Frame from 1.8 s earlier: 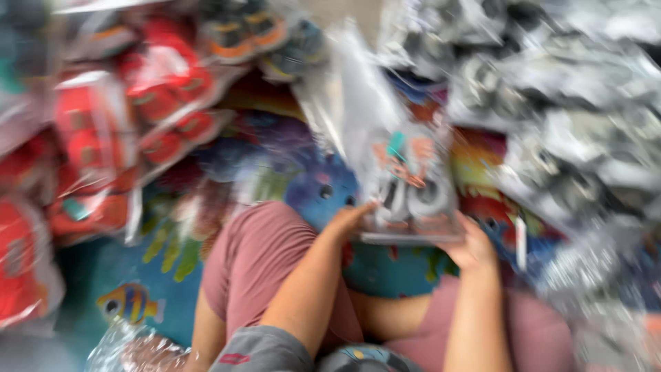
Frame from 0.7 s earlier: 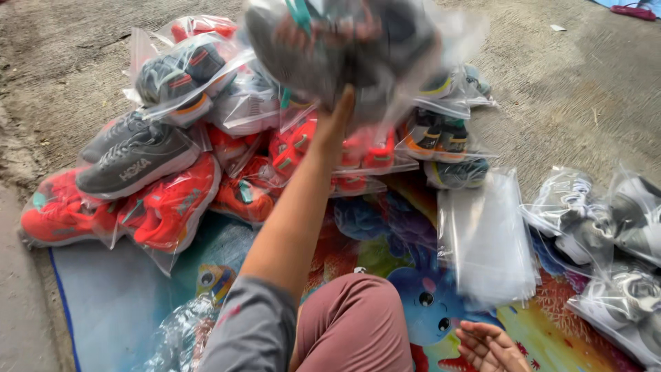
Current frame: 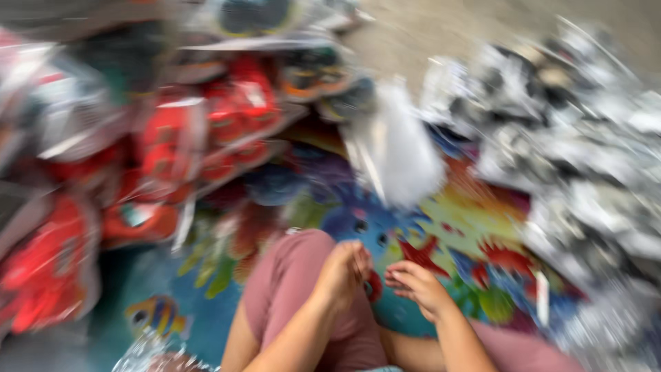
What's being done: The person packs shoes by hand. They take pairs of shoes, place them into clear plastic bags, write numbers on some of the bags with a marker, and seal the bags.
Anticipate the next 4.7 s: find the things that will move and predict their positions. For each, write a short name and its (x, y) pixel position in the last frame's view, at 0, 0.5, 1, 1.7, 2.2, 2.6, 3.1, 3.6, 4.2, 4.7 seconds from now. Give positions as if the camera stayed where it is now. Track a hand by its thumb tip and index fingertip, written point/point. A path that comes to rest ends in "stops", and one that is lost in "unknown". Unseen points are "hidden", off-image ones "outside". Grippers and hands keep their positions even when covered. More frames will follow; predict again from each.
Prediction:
pair of grey sneakers with orange laces and red and teal tags: hidden outside outside outside outside outside outside (511, 314) (425, 250) (402, 257)
left hand: (360, 251)/(359, 256) (396, 315)/(395, 320) (392, 308)/(389, 311) (379, 304)/(372, 306) (374, 300)/(368, 304) (376, 306)/(371, 308) (409, 333)/(403, 331) (458, 331)/(461, 326) (414, 220)/(401, 226) (403, 258)/(378, 233)
right hand: (397, 282)/(392, 278) (544, 370)/(543, 366) outside outside outside outside outside outside (483, 296)/(468, 288) (421, 287)/(452, 280)

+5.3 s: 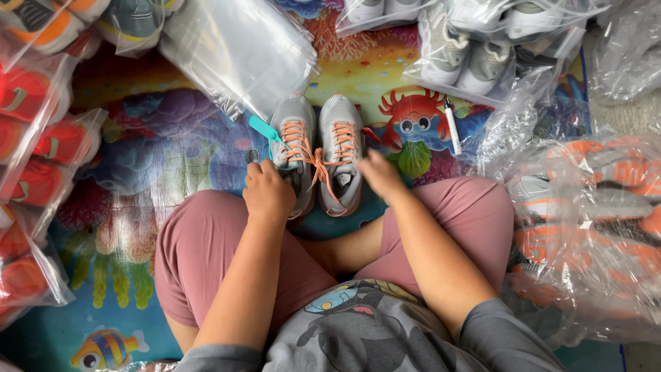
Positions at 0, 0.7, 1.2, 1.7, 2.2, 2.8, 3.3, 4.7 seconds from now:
pair of grey sneakers with orange laces and red and teal tags: (317, 155) (315, 150) (320, 153) (314, 151) (171, 93) (159, 112) stops
clear plastic zip bag: hidden hidden hidden hidden hidden hidden (243, 43) (278, 110)
left hand: (297, 185)/(274, 173) (324, 182)/(293, 167) (307, 173)/(290, 163) (313, 187)/(302, 178) (194, 134)/(189, 136) (278, 127)/(262, 114) (265, 134)/(237, 117) (306, 135)/(268, 127)
right hand: (355, 167)/(365, 152) (354, 111)/(363, 111) (350, 125)/(363, 105) (366, 133)/(372, 126) (348, 161)/(351, 152) (296, 134)/(292, 127) (271, 101)/(268, 104) (313, 199)/(310, 194)

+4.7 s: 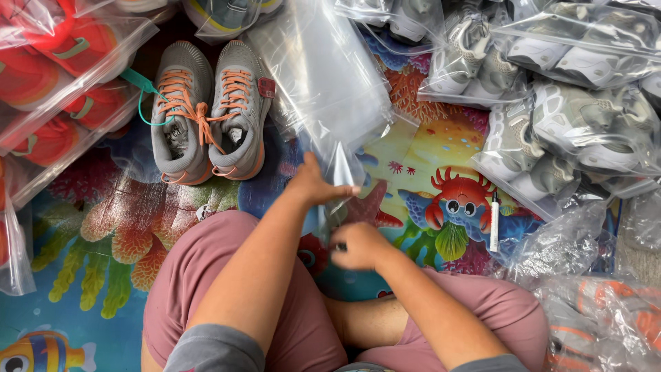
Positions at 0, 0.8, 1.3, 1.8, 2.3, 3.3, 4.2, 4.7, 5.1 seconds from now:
clear plastic zip bag: (333, 155) (393, 213) (408, 194) (381, 177) stops
white marker with black cap: (494, 222) (494, 222) (494, 222) (489, 209) (393, 251) (507, 262) (382, 206) (397, 219) (427, 195)
left hand: (356, 193)/(313, 166) (370, 237)/(361, 226) (377, 234)/(368, 207) (344, 214)/(351, 176) (371, 247)/(373, 239) (336, 287)/(336, 257) (335, 239)/(323, 187) stops
right hand: (334, 256)/(331, 248) (373, 225)/(379, 214) (385, 184)/(429, 188) (476, 213)/(492, 214) (394, 260)/(392, 243) (563, 243)/(496, 234) (372, 207)/(370, 201) (388, 214)/(388, 216) (412, 193)/(413, 188)

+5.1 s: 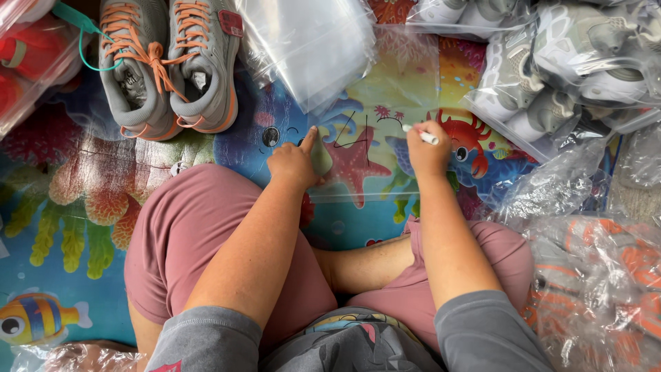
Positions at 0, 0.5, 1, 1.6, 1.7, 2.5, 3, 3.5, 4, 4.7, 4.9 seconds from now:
clear plastic zip bag: (374, 119) (374, 119) (374, 119) (374, 119) (374, 119) (374, 119) (370, 130) (374, 155) (379, 188) (375, 188) (373, 187)
white marker with black cap: (421, 134) (445, 151) outside outside outside (538, 232) (563, 262) stops
left hand: (328, 188)/(313, 133) (329, 185)/(309, 132) (348, 197)/(385, 186) (372, 231)/(374, 227) (369, 229)/(367, 249) (341, 233)/(341, 198) (343, 232)/(338, 204) (356, 205)/(357, 209) (381, 224)/(369, 205) (367, 207)/(359, 208) (360, 199)/(355, 205)
right hand: (406, 136)/(407, 130) (432, 143)/(432, 140) (424, 209)/(418, 219) (416, 218)/(410, 231) (416, 218)/(410, 230) (496, 156)/(471, 165) (391, 182)/(409, 174) (380, 194)/(379, 196) (369, 187)/(374, 200) (357, 203)/(352, 203) (358, 202)/(356, 208)

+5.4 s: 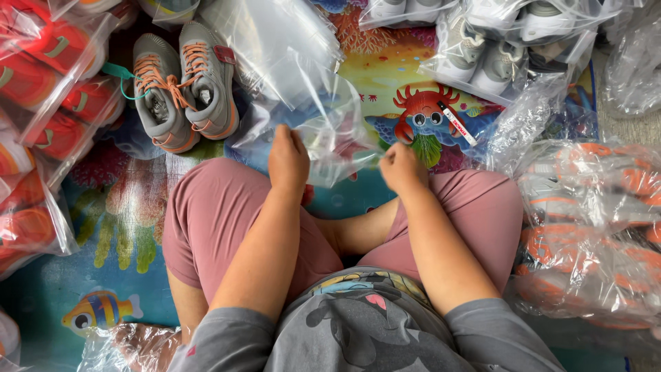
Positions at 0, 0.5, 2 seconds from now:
clear plastic zip bag: (315, 132) (354, 109) (297, 88)
left hand: (296, 139)/(296, 145) (351, 169)/(350, 173) (308, 124)/(315, 109)
right hand: (380, 165)/(387, 158) (388, 134)/(388, 128) (321, 140)/(327, 123)

